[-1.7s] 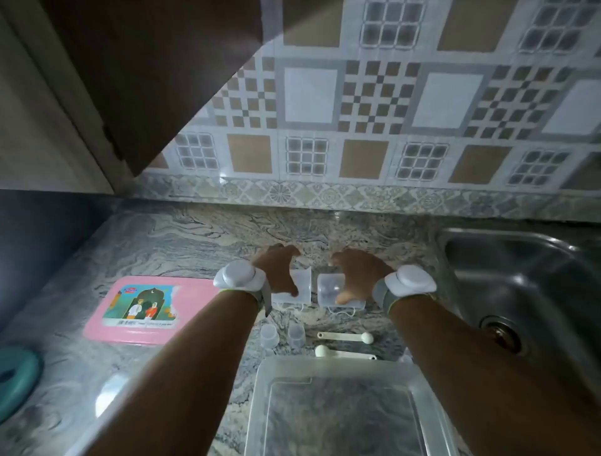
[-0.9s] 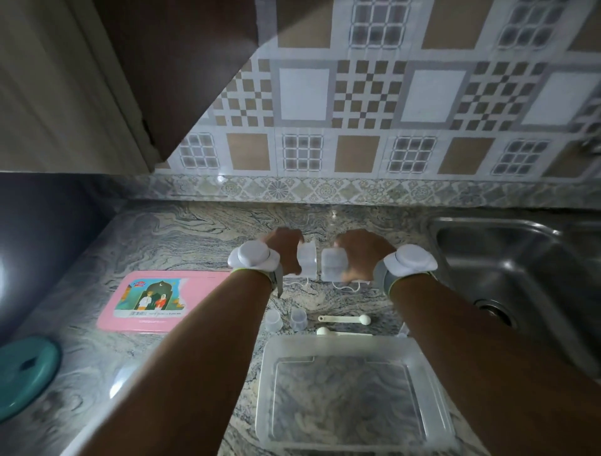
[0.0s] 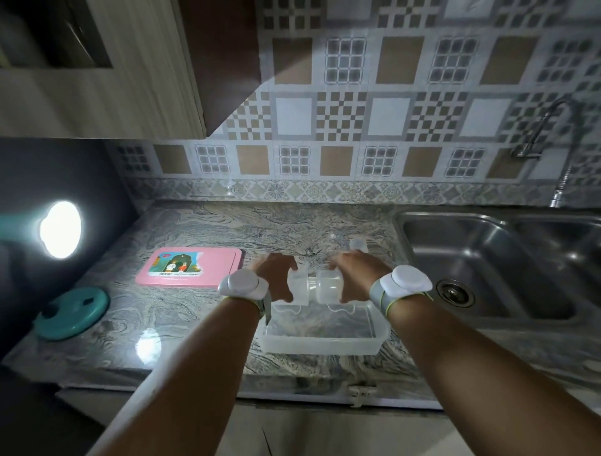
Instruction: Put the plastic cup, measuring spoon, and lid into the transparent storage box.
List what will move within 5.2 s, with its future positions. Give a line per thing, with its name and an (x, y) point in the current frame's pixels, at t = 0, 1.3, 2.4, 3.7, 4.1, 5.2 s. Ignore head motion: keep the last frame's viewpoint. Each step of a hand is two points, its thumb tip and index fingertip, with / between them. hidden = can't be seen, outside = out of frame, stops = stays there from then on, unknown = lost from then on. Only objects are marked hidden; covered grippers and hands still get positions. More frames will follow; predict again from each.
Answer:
clear measuring cup with handle: (293, 287) (295, 303) (286, 304) stops
clear measuring cup with handle: (332, 287) (317, 303) stops
tiny clear plastic cap: (268, 273) (268, 273) hidden (269, 257) (276, 280) (279, 328)
tiny clear plastic cap: (287, 272) (287, 272) (287, 272) (287, 255) (295, 278) (291, 328)
left hand: (295, 294)/(296, 263) (294, 307)/(297, 280) (271, 256)/(272, 249) (272, 256)/(273, 249) (281, 285)/(281, 275) (279, 329)/(280, 317)
right hand: (339, 294)/(332, 267) (317, 312)/(314, 284) (286, 256)/(291, 250) (284, 255)/(288, 247) (290, 286)/(292, 271) (289, 329)/(292, 320)

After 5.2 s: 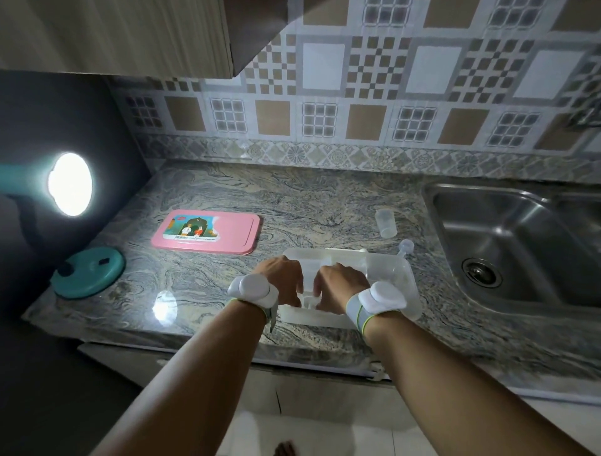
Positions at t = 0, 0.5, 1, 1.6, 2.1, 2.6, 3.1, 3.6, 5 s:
cream measuring spoon: (347, 250) (347, 250) (347, 250) (347, 250) (349, 247) (349, 245) (353, 235) (363, 257) (352, 307)
cream measuring spoon: hidden hidden hidden hidden (344, 256) (349, 254) (356, 243) (368, 270) (344, 311)
left hand: (302, 302)/(303, 289) (300, 300)/(301, 287) (323, 254)/(315, 252) (339, 245)/(336, 239) (335, 253)/(332, 250) (334, 250)/(331, 246) (341, 238)/(337, 233) (351, 267)/(347, 258) (335, 300)/(333, 296)
right hand: (313, 302)/(316, 293) (313, 300)/(318, 288) (353, 253)/(352, 255) (362, 234)/(365, 229) (360, 244)/(362, 241) (361, 243)/(363, 240) (366, 234)/(366, 230) (378, 255)/(383, 248) (368, 306)/(371, 298)

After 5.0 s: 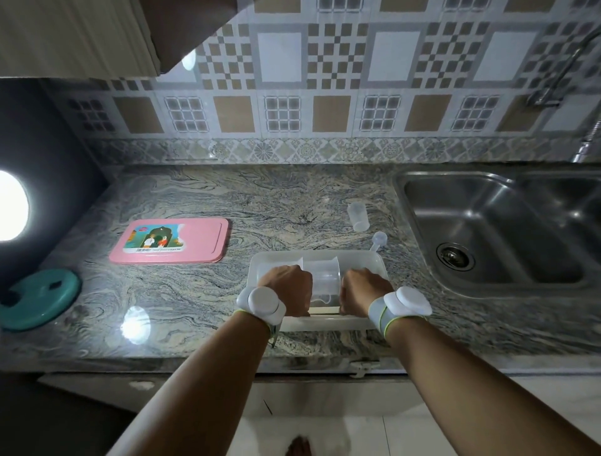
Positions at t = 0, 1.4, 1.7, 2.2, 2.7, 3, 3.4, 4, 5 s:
small clear plastic cup: (358, 216) (358, 216) (356, 221) (356, 221) (358, 212) (359, 228) (356, 274) (346, 276) (340, 277)
left hand: (308, 303)/(306, 300) (289, 240)/(279, 254) (288, 240)/(278, 258) (289, 241)/(278, 259) (291, 243)/(281, 256) (293, 244)/(277, 259) (293, 244)/(281, 261) (290, 246)/(278, 263) (290, 244)/(283, 261)
right hand: (343, 306)/(345, 297) (358, 219)/(354, 212) (347, 218)/(348, 210) (359, 219)/(349, 208) (375, 210)/(356, 194) (376, 225)/(363, 208) (362, 282)/(364, 259) (349, 282)/(351, 265) (342, 281)/(345, 268)

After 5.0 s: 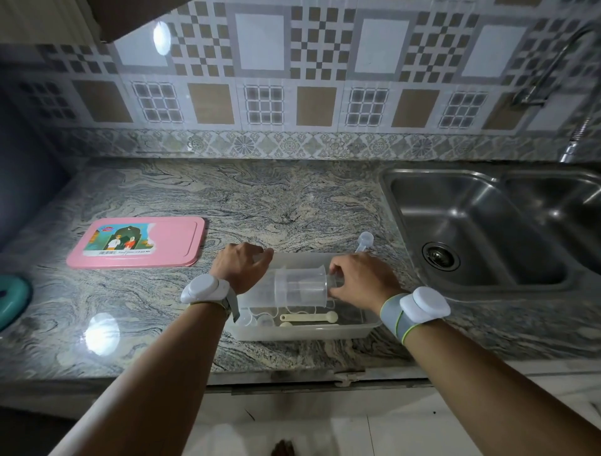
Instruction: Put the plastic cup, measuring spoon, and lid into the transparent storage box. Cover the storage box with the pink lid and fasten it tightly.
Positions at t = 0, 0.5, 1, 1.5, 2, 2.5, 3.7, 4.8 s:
clear double-ended measuring scoop: (362, 245) (362, 245) (359, 249) (360, 248) (357, 225) (355, 288) hidden (350, 304)
left hand: (271, 247)/(262, 264) (269, 247)/(258, 268) (269, 247)/(264, 264) (269, 248)/(260, 267) (270, 249)/(262, 264) (269, 252)/(262, 267) (268, 249)/(262, 266) (233, 182)/(215, 169)
right hand: (327, 287)/(329, 272) (340, 269)/(338, 270) (362, 236)/(365, 230) (368, 233)/(367, 232) (362, 205)/(358, 200) (356, 263)/(348, 254) (351, 276)/(346, 277) (293, 191)/(313, 163)

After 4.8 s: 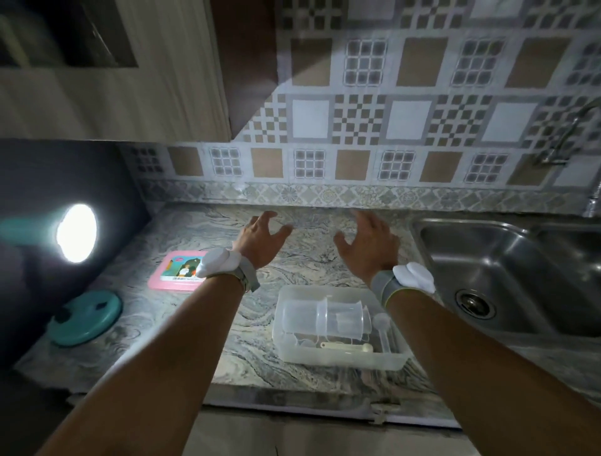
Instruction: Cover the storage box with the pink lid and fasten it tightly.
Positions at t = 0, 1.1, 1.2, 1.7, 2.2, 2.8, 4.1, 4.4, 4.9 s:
pink lid with picture sticker: (195, 270) (210, 272) (211, 272) (210, 272) (215, 253) (278, 289) (341, 316) stops
left hand: (292, 225)/(277, 215) (193, 256)/(179, 247) (193, 257)/(179, 248) (184, 254)/(169, 252) (184, 237)/(164, 238) (264, 273)/(227, 276) (302, 303)/(289, 298) (300, 309)/(291, 300) (301, 298)/(300, 281)
right hand: (338, 234)/(353, 213) (219, 269)/(239, 259) (219, 269)/(238, 261) (219, 266)/(237, 259) (222, 248)/(245, 241) (297, 289)/(324, 273) (362, 323)/(379, 313) (363, 322)/(388, 307) (322, 310)/(321, 289)

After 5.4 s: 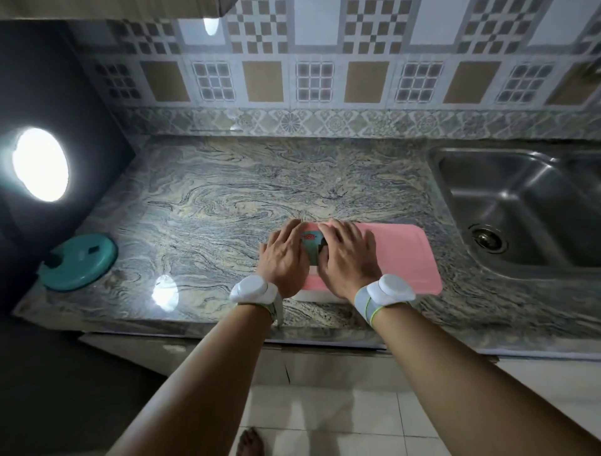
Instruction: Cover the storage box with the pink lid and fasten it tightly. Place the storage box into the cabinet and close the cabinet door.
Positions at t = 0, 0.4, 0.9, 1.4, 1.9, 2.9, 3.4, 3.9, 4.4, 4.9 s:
pink lid with picture sticker: (355, 258) (359, 256) (365, 258) (365, 258) (369, 259) (359, 256) (364, 279) (401, 269) (561, 231) hidden
transparent storage box: (349, 286) (349, 286) (349, 286) (349, 286) (349, 286) (356, 286) (361, 309) (391, 306) (501, 299) hidden
left hand: (304, 243)/(306, 223) (305, 243)/(308, 221) (377, 242)/(375, 216) (399, 246)/(395, 226) (352, 243)/(339, 216) (351, 298)/(346, 232) (352, 320)/(352, 253) (386, 326)/(385, 237) (493, 355)/(515, 164) unknown
right hand: (324, 250)/(323, 229) (332, 248)/(331, 226) (417, 246)/(413, 231) (418, 249)/(416, 231) (410, 244)/(402, 219) (402, 276)/(382, 236) (402, 303)/(392, 257) (417, 328)/(436, 241) (559, 365)/outside unknown

